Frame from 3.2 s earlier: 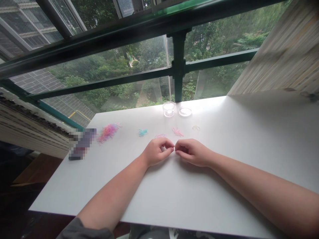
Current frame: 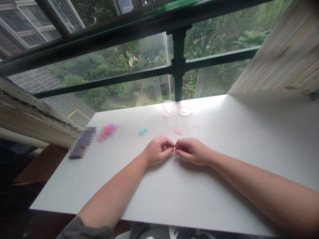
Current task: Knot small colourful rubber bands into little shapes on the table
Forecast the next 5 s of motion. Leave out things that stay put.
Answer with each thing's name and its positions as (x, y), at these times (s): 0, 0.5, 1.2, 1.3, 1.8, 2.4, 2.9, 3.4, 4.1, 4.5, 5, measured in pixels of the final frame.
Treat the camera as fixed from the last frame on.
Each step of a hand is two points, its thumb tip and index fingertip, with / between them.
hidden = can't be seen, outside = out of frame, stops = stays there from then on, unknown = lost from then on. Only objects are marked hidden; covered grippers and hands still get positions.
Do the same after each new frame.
left hand: (172, 150)/(174, 149) (172, 150)/(174, 149) (173, 150)/(174, 149) (173, 150)/(174, 149) (173, 150)/(174, 149) (173, 150)/(174, 149) (173, 151)/(174, 150) (174, 151)/(175, 150) (174, 151)/(175, 150) (172, 150)/(174, 149) (165, 142)/(166, 140)

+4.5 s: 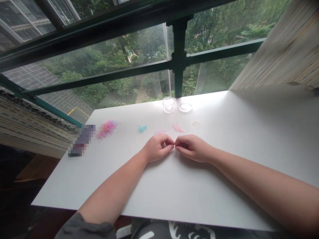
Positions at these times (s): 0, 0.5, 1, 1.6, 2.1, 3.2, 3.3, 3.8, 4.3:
small pink rubber band: (174, 145) (172, 149) (172, 148) (173, 148) (173, 144) (180, 134) stops
left hand: (172, 147)/(174, 146) (165, 139)/(166, 137) (159, 139)/(163, 138) (168, 145)/(170, 147) (168, 142)/(169, 144) (167, 143)/(169, 138) (166, 142)/(168, 139) (163, 140)/(165, 135) (156, 138)/(162, 132)
right hand: (179, 149)/(179, 151) (184, 149)/(181, 151) (185, 149)/(180, 150) (184, 148)/(179, 150) (178, 146)/(178, 146) (185, 136)/(184, 138) stops

